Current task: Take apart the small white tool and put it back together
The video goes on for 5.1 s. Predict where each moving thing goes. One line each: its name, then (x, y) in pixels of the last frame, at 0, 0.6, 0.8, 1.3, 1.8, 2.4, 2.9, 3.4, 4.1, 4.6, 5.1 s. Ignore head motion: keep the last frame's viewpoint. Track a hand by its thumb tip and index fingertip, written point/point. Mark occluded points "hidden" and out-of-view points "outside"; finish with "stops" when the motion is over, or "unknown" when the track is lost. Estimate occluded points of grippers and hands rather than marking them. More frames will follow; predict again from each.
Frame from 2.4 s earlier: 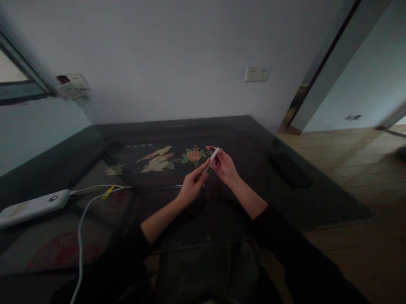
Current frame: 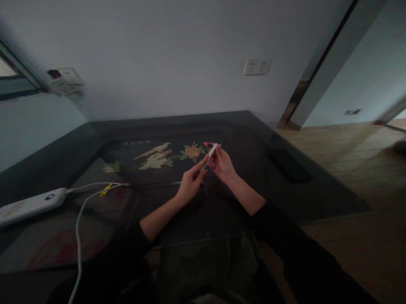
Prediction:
small white brush: (208, 157) (201, 155) (201, 155) (200, 154) (206, 157) (202, 155) (208, 158) (205, 155) (208, 158) (203, 154) (206, 156)
left hand: (207, 171)/(208, 157) (202, 167)/(200, 152) (202, 166)/(200, 152) (201, 166)/(199, 151) (206, 170)/(206, 155) (203, 167)/(201, 152) (207, 171)/(209, 158) (204, 168)/(203, 153) (208, 171)/(208, 157) (204, 167)/(203, 153) (206, 170)/(206, 155)

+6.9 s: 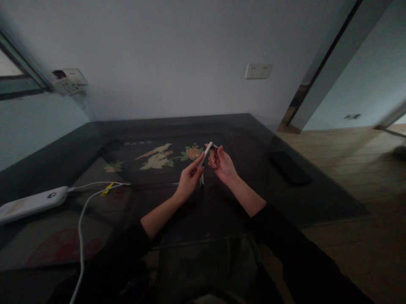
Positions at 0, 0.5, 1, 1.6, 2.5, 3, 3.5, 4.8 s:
small white brush: (204, 156) (205, 158) (207, 158) (208, 159) (204, 155) (209, 160) (208, 159) (191, 166)
left hand: (204, 168)/(203, 154) (206, 170)/(204, 155) (207, 169)/(206, 156) (208, 171)/(207, 157) (203, 167)/(203, 154) (208, 172)/(209, 157) (207, 170)/(208, 156) (195, 166)/(194, 170)

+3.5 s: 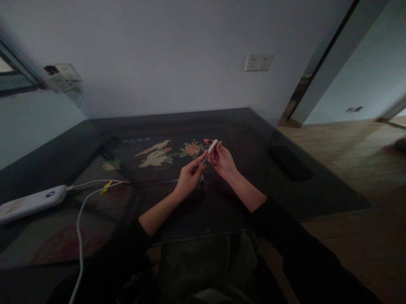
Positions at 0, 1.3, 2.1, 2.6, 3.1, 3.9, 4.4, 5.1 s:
small white brush: (207, 155) (190, 163) (190, 170) (192, 172) stops
razor blade cartridge: (212, 143) (213, 144) (211, 146) (210, 145) (208, 147) (195, 159) (194, 157) (218, 149)
left hand: (206, 166)/(207, 152) (194, 162)/(193, 166) (192, 169)/(194, 169) (194, 171)/(195, 172) (193, 167)/(193, 168) (195, 161)/(197, 160) (195, 159)/(193, 156) (198, 163)/(200, 160)
right hand: (218, 140)/(205, 142) (218, 137)/(207, 145) (214, 139)/(207, 148) (213, 139)/(205, 148) (211, 142)/(205, 150) (196, 156)/(195, 163) (198, 156)/(201, 158) (219, 149)/(222, 150)

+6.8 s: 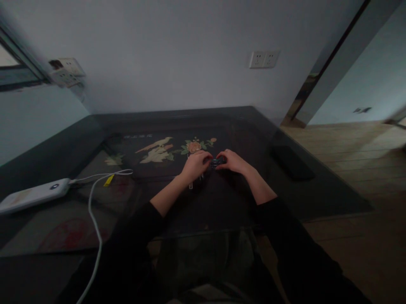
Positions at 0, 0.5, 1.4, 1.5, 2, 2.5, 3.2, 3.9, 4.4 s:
razor blade cartridge: (214, 164) (215, 162) (215, 162) (215, 163) (214, 160) (213, 149) (214, 146) (217, 152) (215, 151)
left hand: (208, 161)/(213, 160) (212, 162)/(212, 161) (214, 163)/(212, 162) (214, 163)/(212, 162) (214, 160)/(213, 160) (214, 148)/(212, 150) (212, 145)/(212, 145) (216, 158)/(219, 146) (215, 158)/(216, 147)
right hand: (216, 169)/(216, 160) (215, 168)/(216, 159) (215, 168)/(216, 160) (215, 168)/(216, 160) (214, 168)/(215, 159) (213, 150)/(213, 146) (215, 146)/(216, 145) (217, 147)/(216, 150) (213, 150)/(215, 152)

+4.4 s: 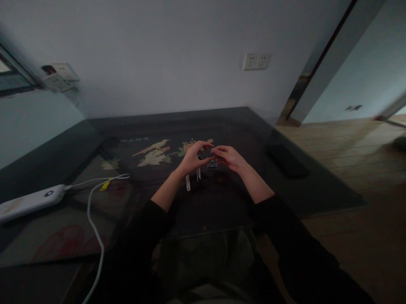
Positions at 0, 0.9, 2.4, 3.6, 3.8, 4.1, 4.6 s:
silver and black razor handle: (199, 171) (199, 171) (198, 169) (213, 158) (209, 159) stops
razor blade cartridge: (212, 152) (211, 154) (184, 153) (195, 157) stops
left hand: (212, 158)/(213, 148) (212, 160)/(213, 149) (186, 156)/(184, 151) (198, 166)/(197, 151) stops
right hand: (210, 151)/(212, 153) (208, 154)/(210, 156) (194, 166)/(200, 165) (208, 161)/(210, 156) (207, 162)/(204, 161) stops

